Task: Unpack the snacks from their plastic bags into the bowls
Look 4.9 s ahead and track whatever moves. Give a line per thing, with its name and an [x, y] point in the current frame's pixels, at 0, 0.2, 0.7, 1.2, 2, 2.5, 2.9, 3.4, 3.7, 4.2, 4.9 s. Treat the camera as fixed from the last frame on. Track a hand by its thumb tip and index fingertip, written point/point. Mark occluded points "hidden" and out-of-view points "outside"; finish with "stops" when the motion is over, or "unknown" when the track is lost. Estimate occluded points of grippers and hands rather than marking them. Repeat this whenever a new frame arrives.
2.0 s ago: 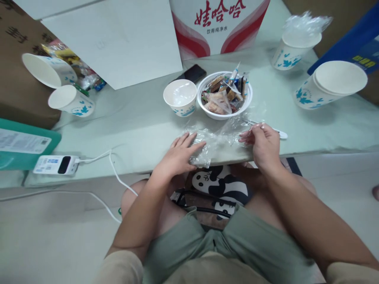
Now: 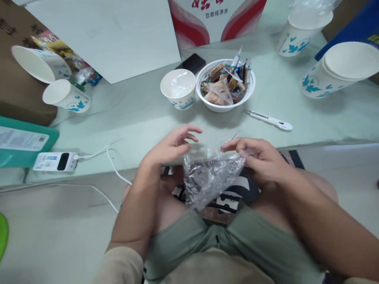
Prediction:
clear plastic bag: [212, 174] [242, 156] [208, 161] [211, 156] [210, 143] [214, 137] [216, 133] [209, 94] [172, 91] [170, 92] [169, 93]
left hand: [194, 147]/[201, 133] [222, 172]/[228, 131] [203, 137]/[207, 133] [196, 127]/[201, 139] [199, 137]/[199, 130] [189, 128]/[189, 125] [212, 135]/[210, 129] [187, 127]/[186, 125] [180, 126]/[179, 124] [169, 118]/[169, 120] [159, 113]/[158, 117]
right hand: [234, 158]/[242, 160] [234, 138]/[238, 142] [223, 139]/[220, 137] [242, 134]/[227, 147] [226, 138]/[227, 132] [220, 140]/[227, 134] [219, 139]/[223, 128] [208, 101]/[208, 96] [183, 85]/[176, 87] [165, 82]/[175, 84] [173, 61]/[169, 56]

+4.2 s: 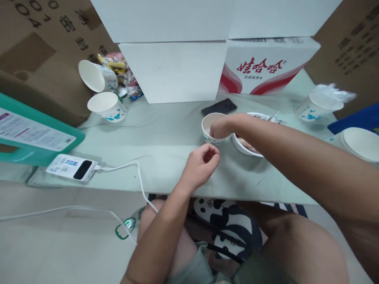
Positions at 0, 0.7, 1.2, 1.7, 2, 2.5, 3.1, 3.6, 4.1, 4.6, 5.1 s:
clear plastic bag: hidden hidden hidden hidden [124, 91] [128, 94] [143, 106] [234, 166] [262, 169] [262, 175] [265, 173]
bunch of blue and green snack packets: hidden hidden hidden hidden [126, 93] [131, 95] [144, 104] [230, 162] [248, 170] [241, 174] [242, 169]
left hand: [220, 157]/[218, 158] [213, 151]/[211, 154] [214, 148]/[213, 151] [212, 150]/[211, 152] [189, 151]/[189, 155] [159, 146]/[158, 149] [169, 143]/[167, 146] [225, 162]/[218, 150] [252, 182]/[241, 151] [242, 183]/[242, 163] [239, 170]/[237, 167]
right hand: [204, 116]/[214, 120] [217, 103]/[213, 97] [220, 120]/[213, 108] [212, 104]/[219, 104] [171, 109]/[169, 109] [138, 107]/[129, 99] [147, 118]/[145, 114] [239, 184]/[229, 182] [245, 179]/[248, 167] [258, 173]/[254, 174] [269, 177]/[272, 172]

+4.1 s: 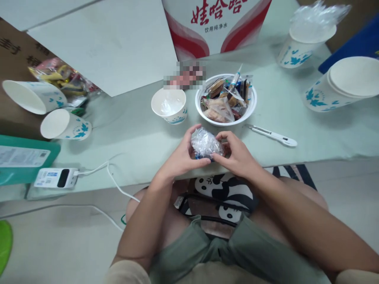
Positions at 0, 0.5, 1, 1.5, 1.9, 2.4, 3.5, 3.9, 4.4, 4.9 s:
clear plastic bag: [206, 144] [204, 152] [213, 148] [207, 142] [201, 156] [210, 153] [215, 149] [217, 152] [202, 156] [202, 155]
bunch of blue and green snack packets: [205, 148] [200, 153] [206, 147] [201, 144] [204, 155] [205, 154] [203, 152] [208, 149] [218, 151] [221, 151]
left hand: [212, 159]/[203, 127] [204, 161]/[206, 140] [205, 148]/[203, 146] [164, 138]/[162, 138] [188, 146]/[184, 136] [172, 134]/[173, 138] [198, 145]/[193, 148] [199, 149]/[194, 145] [181, 143]/[177, 139] [175, 142]/[171, 138]
right hand: [212, 156]/[214, 143] [221, 147]/[218, 149] [236, 148]/[238, 142] [255, 142]/[247, 132] [225, 155]/[221, 144] [245, 132]/[241, 134] [205, 152]/[203, 156] [207, 162]/[204, 143] [213, 160]/[214, 139] [220, 158]/[218, 143]

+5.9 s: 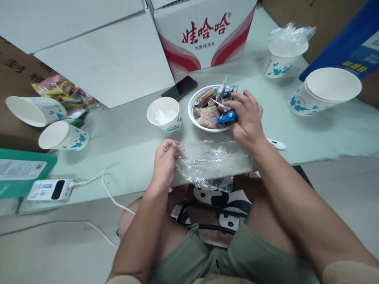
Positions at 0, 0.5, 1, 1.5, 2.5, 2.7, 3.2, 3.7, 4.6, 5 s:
clear plastic bag: [212, 163] [213, 160] [228, 150] [221, 149] [195, 165] [201, 153] [208, 159] [211, 156] [203, 158] [207, 160]
bunch of blue and green snack packets: [228, 117] [228, 113] [244, 100] stops
left hand: [178, 148]/[175, 147] [183, 152]/[183, 134] [209, 127]/[211, 115] [197, 121]/[191, 124] [162, 133]/[167, 147] [157, 127]/[162, 143] [171, 138]/[170, 141] [174, 147]/[168, 135] [163, 141]/[162, 138] [162, 139]/[166, 147]
right hand: [229, 121]/[221, 104] [227, 113]/[228, 95] [259, 108]/[259, 98] [244, 121]/[242, 114] [225, 152]/[221, 140] [232, 142]/[233, 137] [234, 133]/[233, 135] [244, 127]/[246, 127] [243, 140]/[247, 136] [246, 136]/[249, 139]

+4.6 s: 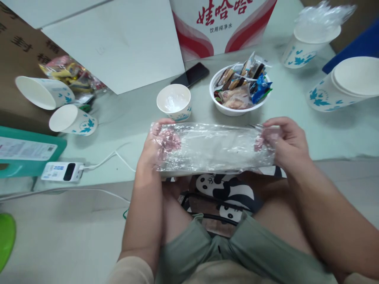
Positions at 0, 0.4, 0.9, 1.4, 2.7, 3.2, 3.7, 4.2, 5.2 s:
clear plastic bag: [214, 148] [218, 150] [208, 159] [208, 153] [213, 144] [210, 151] [216, 140] [168, 121] [170, 105]
left hand: [174, 127]/[172, 125] [173, 126]/[176, 134] [185, 150]/[183, 131] [195, 143]/[202, 132] [206, 146]/[204, 130] [194, 136]/[197, 143] [221, 147]/[217, 139] [165, 125]/[170, 128] unknown
right hand: [260, 131]/[263, 128] [262, 127]/[264, 131] [233, 140]/[234, 126] [215, 138]/[219, 139] [216, 142]/[225, 144] [224, 141]/[227, 151] [214, 146]/[221, 145] [214, 137]/[211, 143] [223, 131]/[218, 138]

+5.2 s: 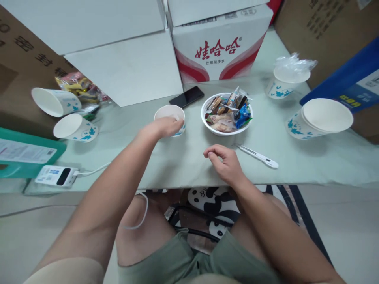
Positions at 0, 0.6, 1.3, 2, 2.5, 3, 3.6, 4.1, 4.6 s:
clear plastic bag: [166, 125] [168, 116] stops
white plastic bowl of snacks: [226, 114] [229, 111] [264, 105] [264, 105] [278, 86] [278, 62] [272, 55] stops
paper cup stuffed with plastic wrap: [287, 80] [287, 80] [290, 76] [276, 55] [277, 29] stops
paper cup with blue leaf print: [170, 119] [170, 119] [170, 119] [170, 119] [170, 119] [170, 119] [170, 119] [170, 119] [180, 131]
right hand: [208, 153]/[204, 158] [250, 129]/[245, 132] [249, 125]/[256, 117] [260, 112]/[269, 105] [277, 117]/[274, 115] [261, 127]/[260, 125] [249, 126]/[250, 124] [197, 144]/[197, 138] [180, 148]/[180, 134]

